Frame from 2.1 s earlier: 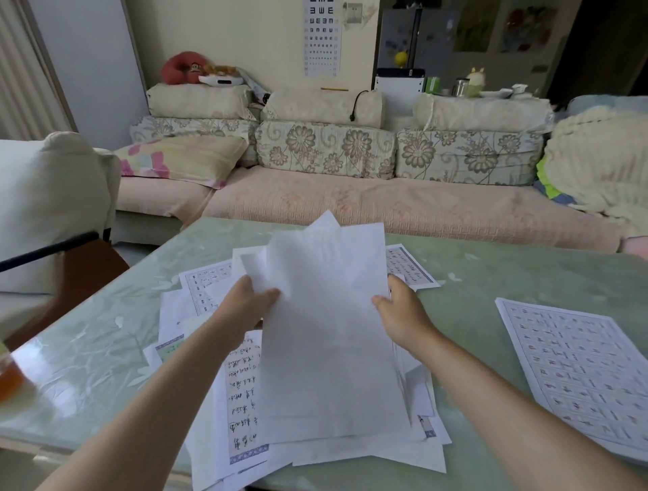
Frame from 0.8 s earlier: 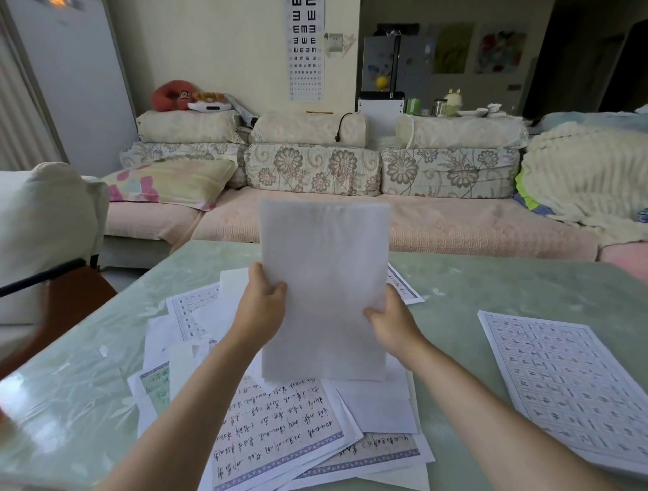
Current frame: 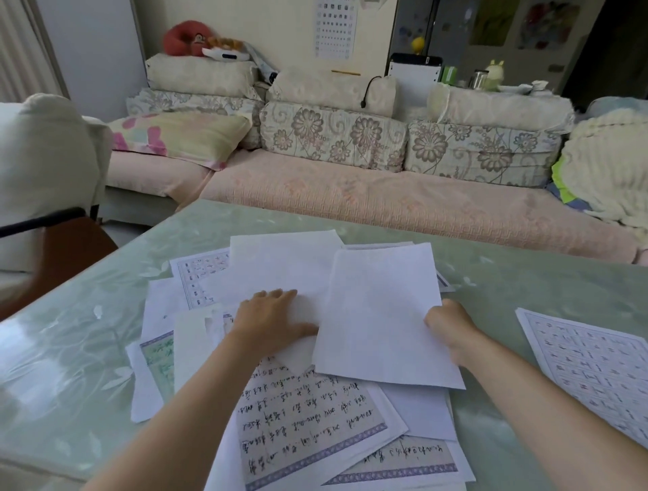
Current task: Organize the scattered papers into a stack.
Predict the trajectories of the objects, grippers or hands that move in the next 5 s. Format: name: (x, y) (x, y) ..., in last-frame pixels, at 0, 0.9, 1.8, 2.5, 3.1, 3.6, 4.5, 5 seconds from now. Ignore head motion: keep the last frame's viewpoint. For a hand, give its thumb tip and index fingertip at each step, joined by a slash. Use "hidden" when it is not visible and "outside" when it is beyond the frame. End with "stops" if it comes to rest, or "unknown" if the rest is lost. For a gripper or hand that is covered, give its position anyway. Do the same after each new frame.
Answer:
stack of blank white papers: (383, 314) (340, 330) (331, 351) (300, 345) (396, 344) (389, 345) (371, 382) (376, 353)
handwritten sheet with purple border: (299, 410) (299, 410) (299, 410) (299, 410) (292, 391) (293, 384) (309, 446) hidden
left hand: (318, 322)/(294, 287) (241, 312)/(213, 284) (209, 306)/(224, 303) (248, 293)/(254, 285) (301, 312)/(290, 298) (303, 330)/(269, 297) (310, 289)/(312, 279) (326, 320)/(323, 304)
right hand: (433, 322)/(423, 317) (377, 311)/(379, 313) (351, 311)/(345, 308) (336, 298)/(336, 286) (448, 327)/(445, 324) (430, 316)/(419, 309) (393, 322)/(386, 313) (413, 316)/(406, 311)

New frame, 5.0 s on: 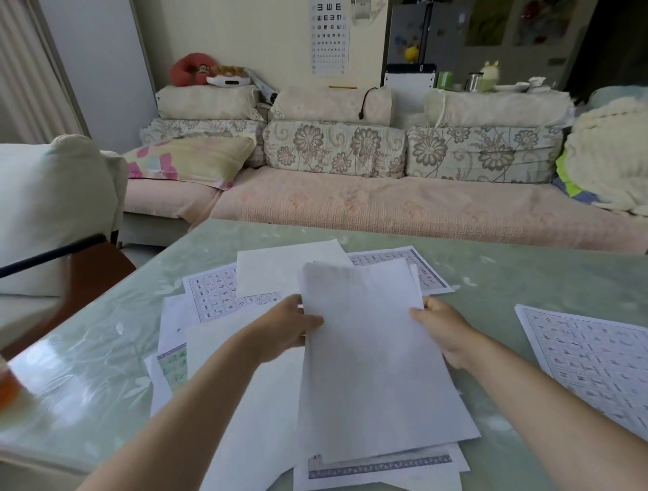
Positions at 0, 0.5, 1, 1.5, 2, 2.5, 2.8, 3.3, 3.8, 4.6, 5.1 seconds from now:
stack of blank white papers: (375, 354) (398, 358) (382, 373) (376, 372) (368, 380) (386, 309) (434, 251) (429, 272) (469, 295) (633, 402) (624, 379)
blank off-white sheet: (253, 405) (267, 394) (245, 395) (262, 344) hidden hidden hidden hidden hidden hidden hidden
left hand: (324, 325)/(322, 310) (283, 340)/(254, 301) (258, 325)/(251, 314) (272, 290)/(282, 293) (282, 285)/(275, 291) (331, 266)/(327, 256) (380, 230)/(366, 203) (385, 254)/(375, 243) (417, 268)/(409, 263) (568, 365)/(542, 354) (486, 334)/(464, 311)
right hand: (408, 317)/(402, 312) (438, 329)/(431, 325) (410, 337)/(398, 327) (396, 329)/(379, 317) (390, 315)/(381, 305) (440, 277)/(447, 281) (485, 253)/(495, 241) (479, 278)/(482, 270) (534, 299)/(520, 271) outside (559, 341)/(539, 328)

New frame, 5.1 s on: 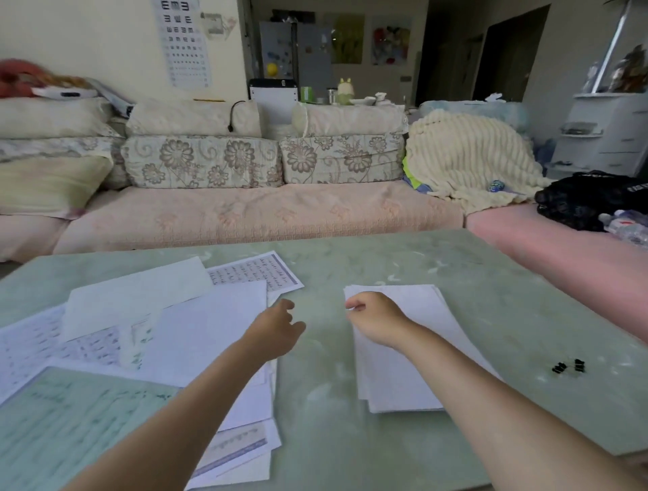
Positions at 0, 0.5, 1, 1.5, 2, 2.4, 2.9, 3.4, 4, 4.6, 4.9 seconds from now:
green handwritten sheet: (81, 430) (81, 430) (92, 459) (136, 438) (241, 384) (279, 359) (271, 346) (269, 341) (260, 262) (290, 301) (280, 336)
left hand: (304, 320)/(292, 304) (209, 380)/(202, 332) (140, 435)/(167, 366) (184, 389)/(169, 358) (149, 333)/(157, 327) (169, 326)/(151, 310) (187, 320)/(189, 320) (181, 332)/(197, 322) (205, 257)/(188, 227) (186, 278)/(184, 282) (152, 345)/(141, 331)
right hand: (354, 313)/(346, 305) (245, 324)/(255, 319) (259, 338)/(257, 328) (263, 346)/(254, 331) (282, 336)/(275, 335) (266, 329)/(273, 319) (275, 314)/(277, 306) (279, 304)/(284, 309) (285, 247)/(292, 235) (316, 287)/(314, 279) (295, 320)/(296, 314)

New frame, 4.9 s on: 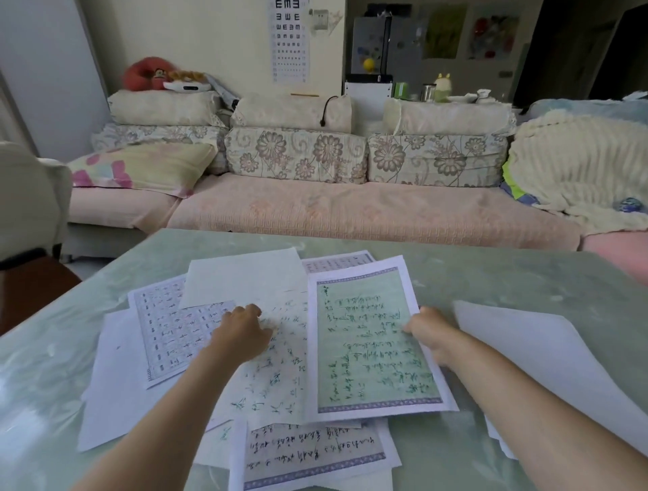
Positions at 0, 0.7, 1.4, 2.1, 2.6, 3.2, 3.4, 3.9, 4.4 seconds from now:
green handwritten sheet: (373, 339) (340, 350) (348, 354) (356, 351) (335, 352) (370, 354) (368, 355) (363, 357) (371, 415)
calligraphy sheet with blank back: (245, 277) (245, 277) (245, 277) (245, 277) (245, 277) (245, 277) (244, 274) (271, 259) (337, 330)
left hand: (268, 327)/(256, 312) (292, 328)/(279, 334) (278, 319)/(286, 320) (259, 298)/(258, 299) (278, 312)/(281, 296) (279, 299)/(267, 273) (278, 291)/(265, 273) (260, 257)/(260, 268) (287, 310)/(292, 317)
right hand: (405, 329)/(402, 323) (381, 336)/(374, 326) (383, 335)/(379, 328) (388, 328)/(380, 318) (359, 321)/(367, 301) (395, 321)/(391, 317) (395, 320)/(386, 314) (395, 323)/(387, 319) (398, 325)/(384, 319)

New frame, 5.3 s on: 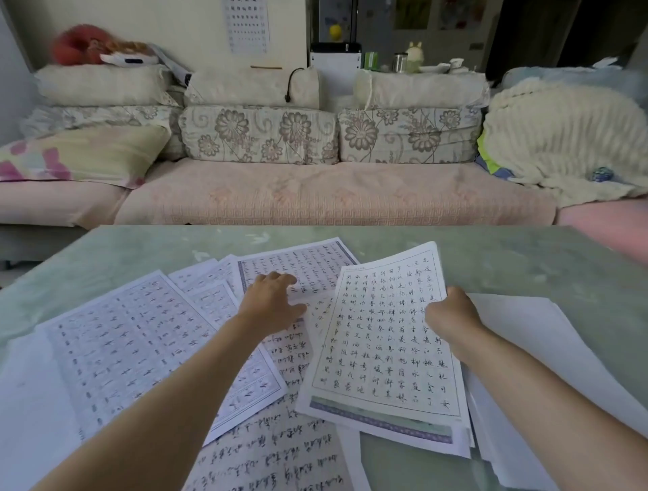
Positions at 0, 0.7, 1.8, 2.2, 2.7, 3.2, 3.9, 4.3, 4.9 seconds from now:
calligraphy sheet with blank back: (385, 332) (385, 314) (357, 263) (476, 321) (545, 385) (524, 351) stops
purple-bordered practice sheet with white back: (299, 268) (299, 268) (299, 268) (299, 268) (299, 268) (299, 268) (290, 272) (294, 273) (231, 239)
left hand: (305, 304)/(294, 274) (313, 293)/(311, 294) (302, 273)/(299, 263) (399, 294)/(405, 290) (480, 362)/(450, 335) (411, 319)/(390, 291) (300, 306)/(283, 285) (291, 291)/(280, 299) (143, 297)/(147, 272)
right hand: (436, 312)/(430, 302) (433, 309)/(419, 286) (414, 283)/(411, 272) (542, 313)/(509, 288) (602, 371)/(600, 358) (481, 327)/(475, 296) (305, 309)/(310, 277) (314, 303)/(308, 278) (280, 229)/(270, 228)

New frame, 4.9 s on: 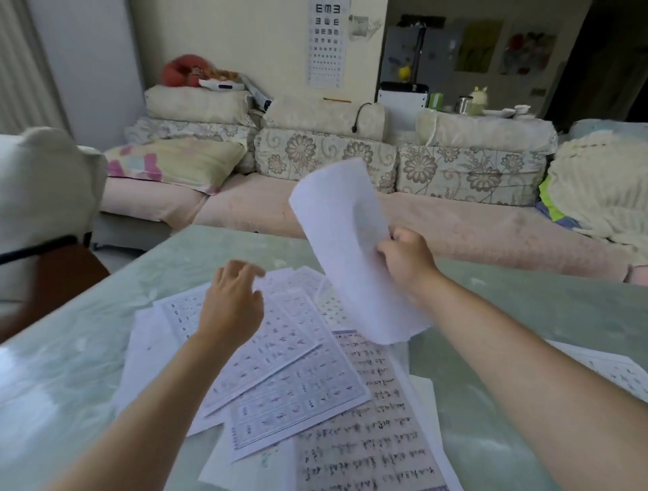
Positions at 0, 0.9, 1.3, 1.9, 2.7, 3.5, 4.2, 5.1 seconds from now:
purple-bordered practice sheet with white back: (354, 253) (247, 333) (284, 338) (253, 375) (200, 326) (333, 355) (387, 402) (364, 359)
grid practice sheet with red marks: (248, 344) (218, 388) hidden hidden hidden hidden hidden hidden
handwritten sheet with purple border: (375, 425) (375, 425) (375, 425) (375, 425) (356, 420) (384, 484) (316, 413) hidden
left hand: (256, 291)/(260, 271) (192, 337)/(186, 314) (171, 334)/(170, 308) (201, 332)/(190, 314) (151, 294)/(154, 272) (294, 323)/(287, 310) (316, 361)/(299, 335) (314, 282)/(317, 265)
right hand: (383, 250)/(377, 248) (264, 326)/(286, 314) (302, 325)/(321, 312) (298, 353)/(307, 341) (303, 324)/(304, 324) (386, 315)/(366, 329) (444, 380)/(439, 371) (415, 351)/(409, 329)

